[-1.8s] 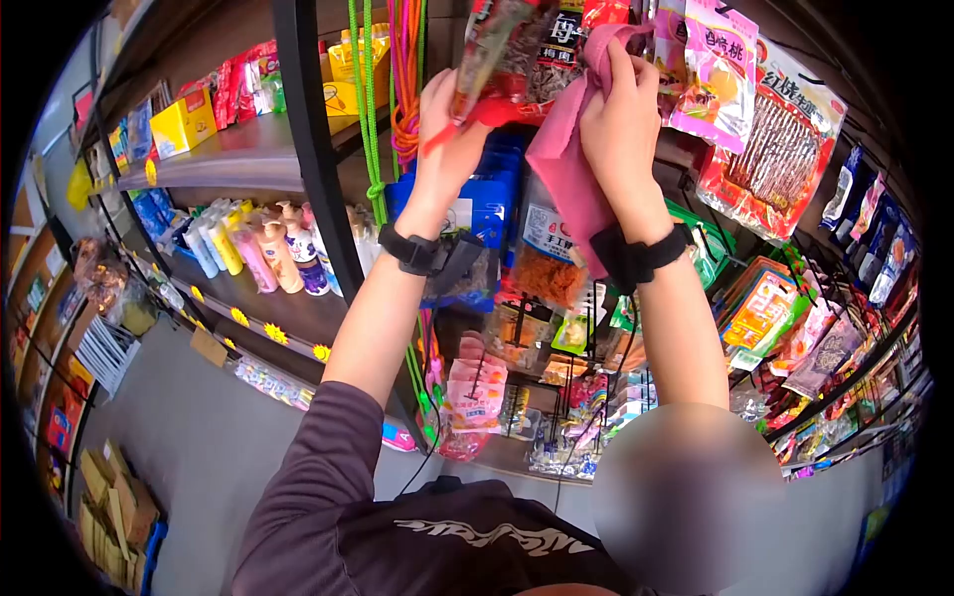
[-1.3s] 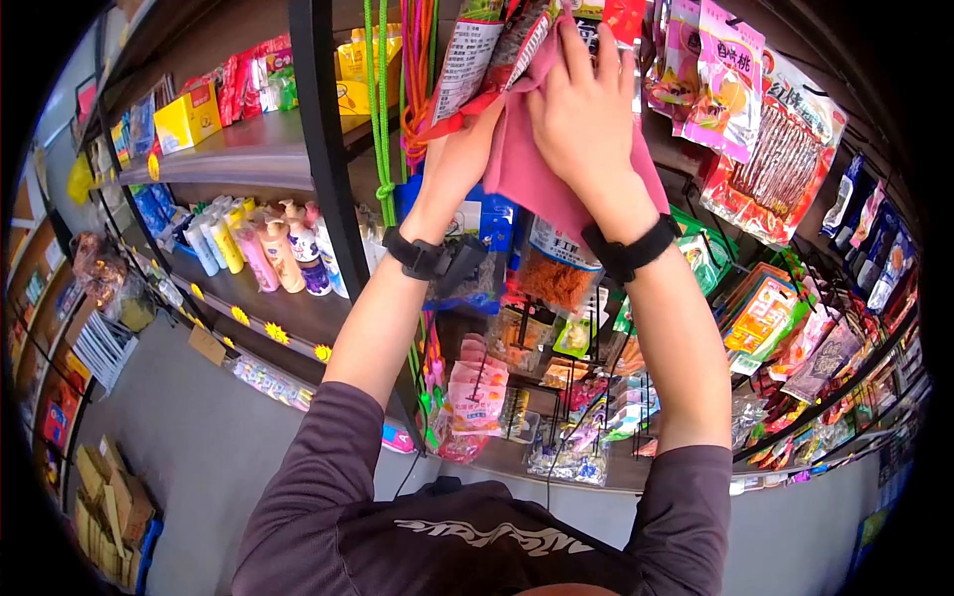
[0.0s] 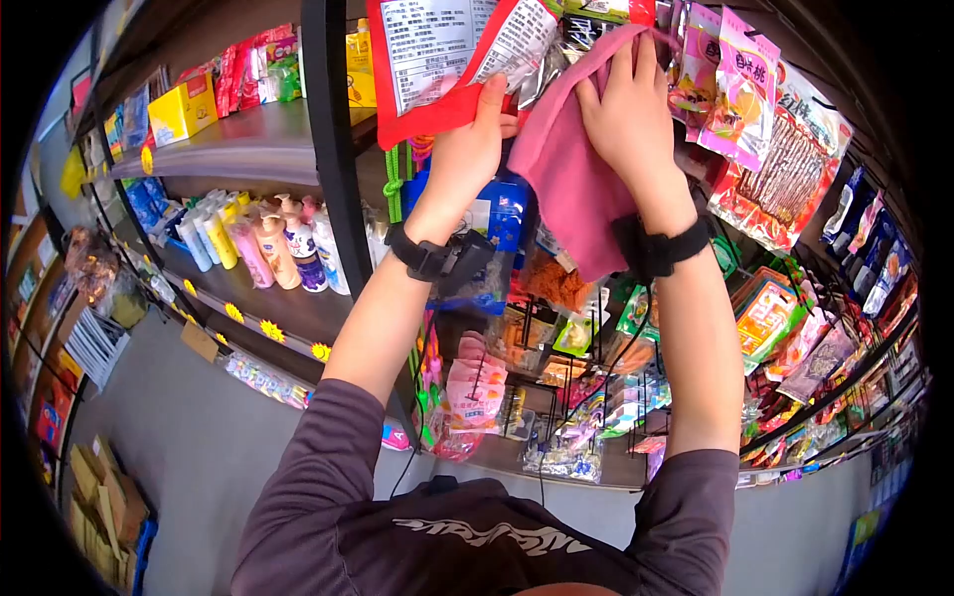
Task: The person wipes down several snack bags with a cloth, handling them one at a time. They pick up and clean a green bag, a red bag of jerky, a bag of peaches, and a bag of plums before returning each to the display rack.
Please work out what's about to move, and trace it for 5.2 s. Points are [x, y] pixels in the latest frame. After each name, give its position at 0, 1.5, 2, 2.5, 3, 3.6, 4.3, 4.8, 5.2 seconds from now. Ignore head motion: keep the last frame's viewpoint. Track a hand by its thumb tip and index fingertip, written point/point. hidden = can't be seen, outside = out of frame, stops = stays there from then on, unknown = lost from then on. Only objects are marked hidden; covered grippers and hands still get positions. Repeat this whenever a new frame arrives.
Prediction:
pink cleaning cloth: [574, 156] [591, 170] [605, 180] [605, 187] [612, 190] [638, 213] [643, 186] [628, 140] [593, 170]
bunch of red plum snack bags: [459, 57] [527, 76] [558, 58] [566, 58] [559, 65] [567, 76] [567, 65] [556, 63] [556, 64]
left hand: [497, 72]/[505, 88] [503, 87]/[475, 24] [499, 111]/[543, 44] [548, 122]/[517, 36] [521, 67]/[492, 35] [549, 80]/[550, 58] [557, 76]/[543, 47] [536, 67]/[501, 22] [550, 79]/[514, 26]
right hand: [586, 75]/[625, 32] [643, 71]/[632, 53] [627, 50]/[609, 44] [615, 59]/[617, 56] [611, 66]/[616, 58] [638, 66]/[643, 44] [667, 69]/[672, 24] [631, 40]/[622, 18] [632, 28]/[662, 20]

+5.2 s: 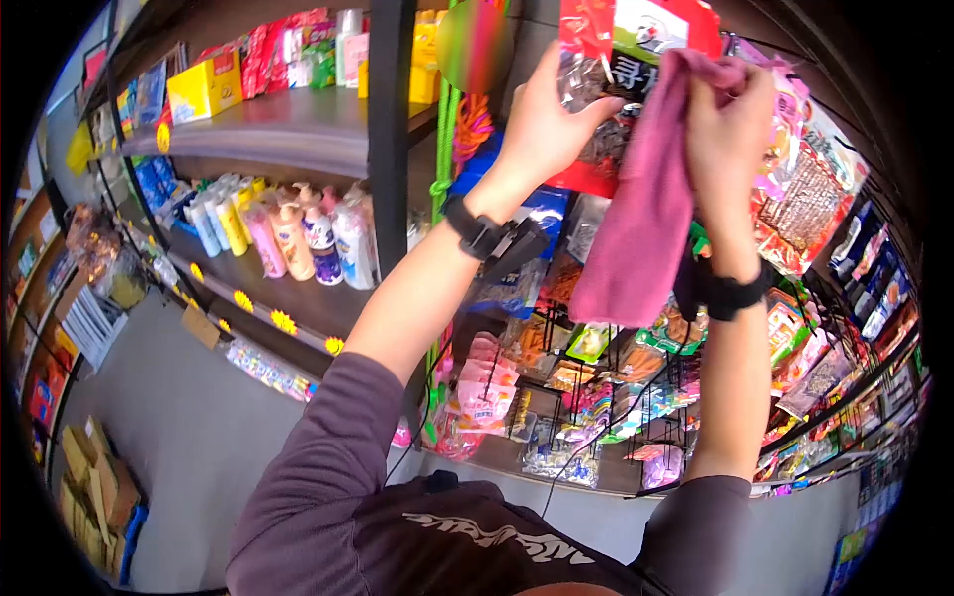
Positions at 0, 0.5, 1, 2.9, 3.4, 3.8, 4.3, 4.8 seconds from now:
pink cleaning cloth: [648, 194] [635, 189] [710, 183] [629, 210] [615, 232] [613, 298] [646, 424] [651, 410]
bunch of red plum snack bags: [626, 89] [597, 94] [558, 84] [525, 93] [556, 172] [579, 248] [601, 342] [605, 368]
left hand: [618, 102]/[589, 45] [593, 109]/[569, 64] [505, 69]/[533, 54] [573, 105]/[585, 70] unknown
right hand: [699, 67]/[726, 64] [669, 86]/[673, 72] [737, 111]/[731, 101] [647, 124]/[643, 79] [616, 170]/[621, 103] [580, 334]/[642, 240] [649, 373]/[649, 306] [669, 367]/[653, 353]

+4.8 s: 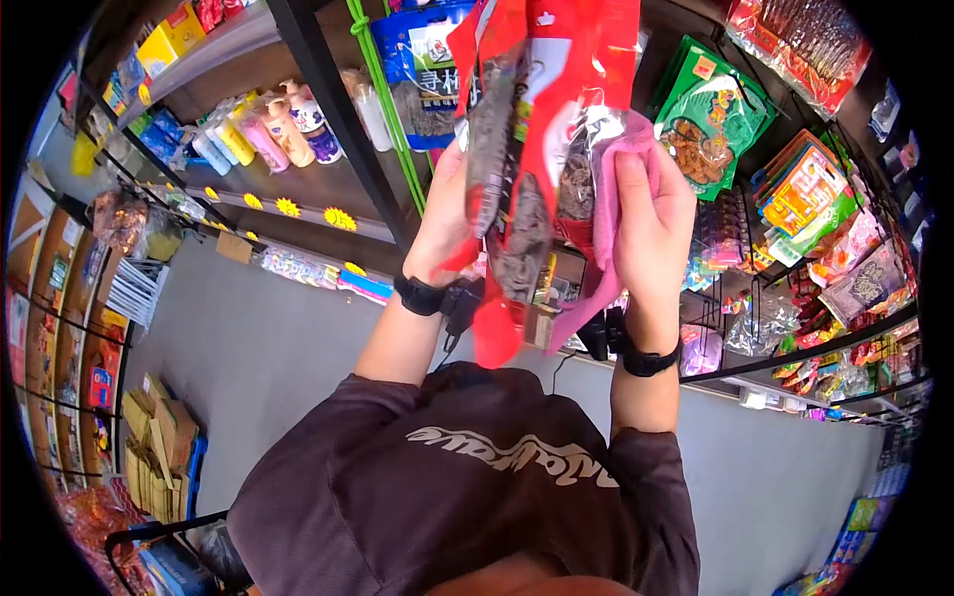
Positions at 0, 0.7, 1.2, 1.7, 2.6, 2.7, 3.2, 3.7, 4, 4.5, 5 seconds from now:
pink cleaning cloth: [608, 216] [563, 181] [547, 181] [566, 187] [582, 190] [571, 187] [578, 173] [560, 226] [513, 275] [578, 162] [438, 160]
bunch of red plum snack bags: [534, 156] [459, 178] [479, 149] [513, 174] [491, 163] [490, 158] [487, 154] [481, 139] [486, 148] [442, 125] [442, 109]
left hand: [477, 141]/[495, 118] [469, 173]/[487, 167] [446, 151]/[463, 148] [467, 161]/[478, 147] [439, 153]/[462, 146] [441, 156]/[464, 146] [457, 160]/[462, 143] [463, 152]/[454, 130] [469, 153]/[467, 132] [423, 141]/[418, 125] [442, 160]/[426, 135]
right hand: [620, 149]/[600, 136] [557, 193]/[547, 151] [545, 238]/[536, 189] [563, 208]/[541, 181] [577, 219]/[572, 183] [571, 214]/[563, 181] [567, 195]/[565, 191] [579, 157]/[563, 141] [548, 162]/[532, 148] [625, 135]/[607, 109] [463, 143]/[460, 107]

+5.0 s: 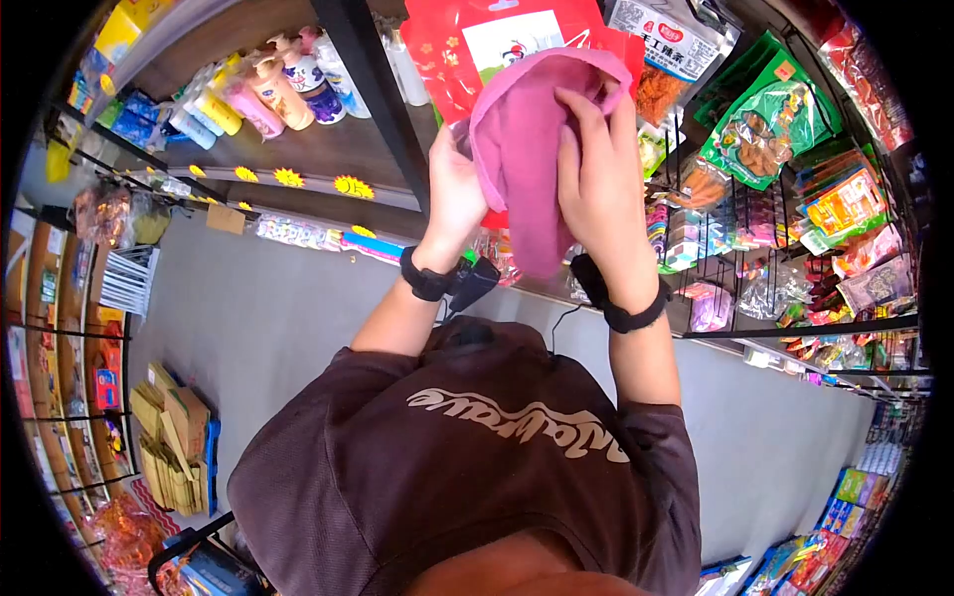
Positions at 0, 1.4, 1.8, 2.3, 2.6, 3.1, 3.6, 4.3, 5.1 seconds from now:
pink cleaning cloth: [534, 149] [602, 162] [629, 193] [655, 191] [691, 185] [547, 157] [506, 158] [493, 141] [563, 161]
bunch of red plum snack bags: [519, 74] [477, 80] [494, 85] [522, 99] [528, 112] [504, 107] [476, 110] [465, 92] [464, 79]
left hand: [520, 140]/[495, 105] [461, 121]/[454, 96] [477, 127]/[461, 92] [516, 140]/[503, 104] [514, 145]/[506, 128] [521, 165]/[524, 141] [483, 150]/[487, 131] [456, 157]/[456, 129] [459, 139]/[456, 122]
right hand: [565, 130]/[567, 84] [613, 145]/[626, 122] [617, 167]/[609, 151] [652, 172]/[652, 155] [680, 139]/[687, 120] [580, 112]/[598, 102] [523, 157]/[517, 117] [463, 181]/[442, 140] [558, 149]/[595, 96]

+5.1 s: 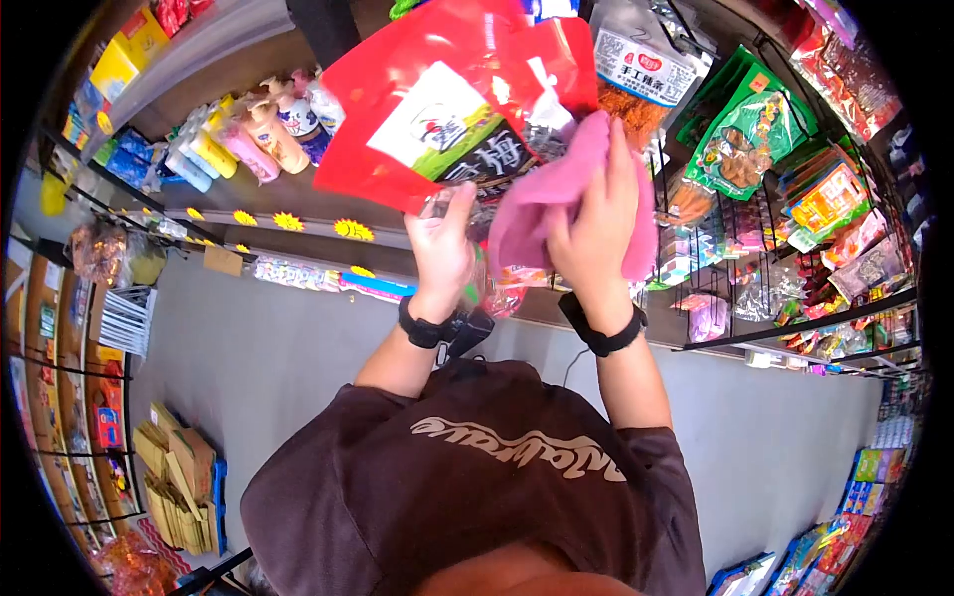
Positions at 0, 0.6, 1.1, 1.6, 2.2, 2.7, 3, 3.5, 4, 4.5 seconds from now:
pink cleaning cloth: [559, 201] [665, 213] [640, 202] [631, 195] [610, 189] [592, 189] [606, 179] [594, 173] [563, 156] [533, 173]
bunch of red plum snack bags: [462, 127] [503, 171] [478, 155] [486, 168] [478, 170] [481, 157] [476, 149] [471, 148] [471, 129] [461, 133]
left hand: [461, 185]/[457, 169] [502, 220]/[505, 185] [491, 205]/[488, 160] [474, 207]/[496, 171] [499, 226]/[490, 194] [496, 219]/[502, 207] [459, 181]/[475, 172] [475, 183]/[483, 186] [502, 195]/[496, 162] [474, 195]/[470, 169]
right hand: [554, 190]/[585, 137] [632, 189]/[676, 146] [628, 186]/[658, 143] [626, 194]/[612, 164] [610, 187]/[593, 162] [596, 166]/[617, 145] [594, 162]/[633, 126] [608, 164]/[628, 130] [515, 188]/[501, 153] [540, 185]/[559, 133]

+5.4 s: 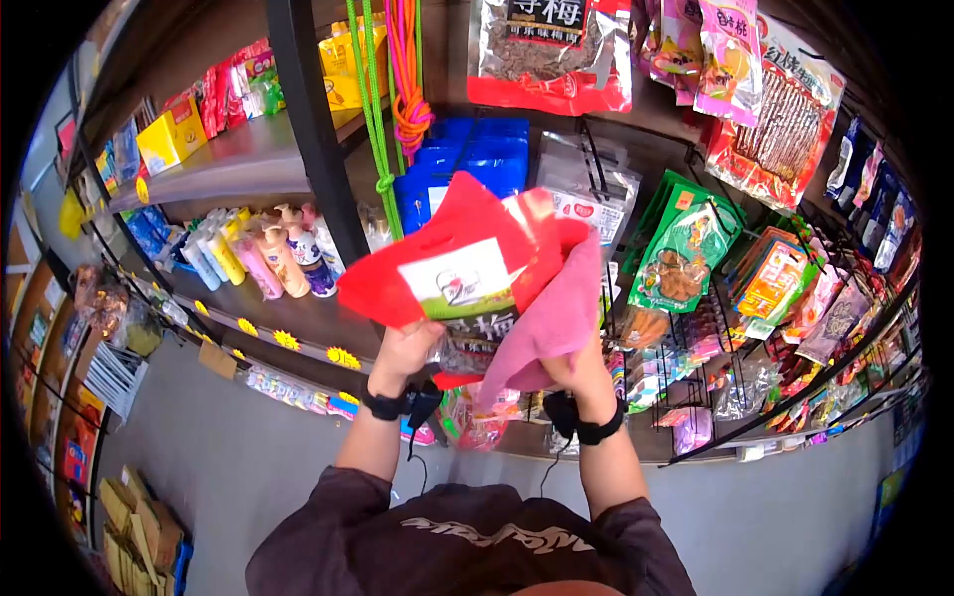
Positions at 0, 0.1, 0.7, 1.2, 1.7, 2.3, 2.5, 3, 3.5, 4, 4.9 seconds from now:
pink cleaning cloth: [555, 313] [568, 313] [573, 319] [577, 321] [598, 282] [639, 246] [658, 244] [649, 239] [640, 241] [653, 217] [626, 93]
bunch of red plum snack bags: [465, 283] [476, 273] [511, 281] [508, 265] [539, 192] [527, 99] [534, 100] [535, 89] [513, 67] [505, 77] [496, 91]
left hand: [439, 320]/[441, 283] [448, 312]/[452, 275] [487, 297]/[474, 257] [447, 249]/[464, 240] [454, 148]/[464, 138] [465, 37]/[485, 38] [474, 40]/[491, 40] [476, 25]/[492, 21] [452, 9]/[470, 6] [442, 17]/[471, 16] [436, 30]/[464, 25]
right hand: [524, 331]/[543, 279] [530, 330]/[550, 281] [567, 292]/[606, 254] [563, 281]/[589, 266] [615, 258]/[632, 223] [680, 205]/[683, 182] [689, 204]/[690, 181] [672, 206]/[673, 188] [664, 201]/[669, 184] [684, 178]/[676, 160] [617, 22]/[599, 12]

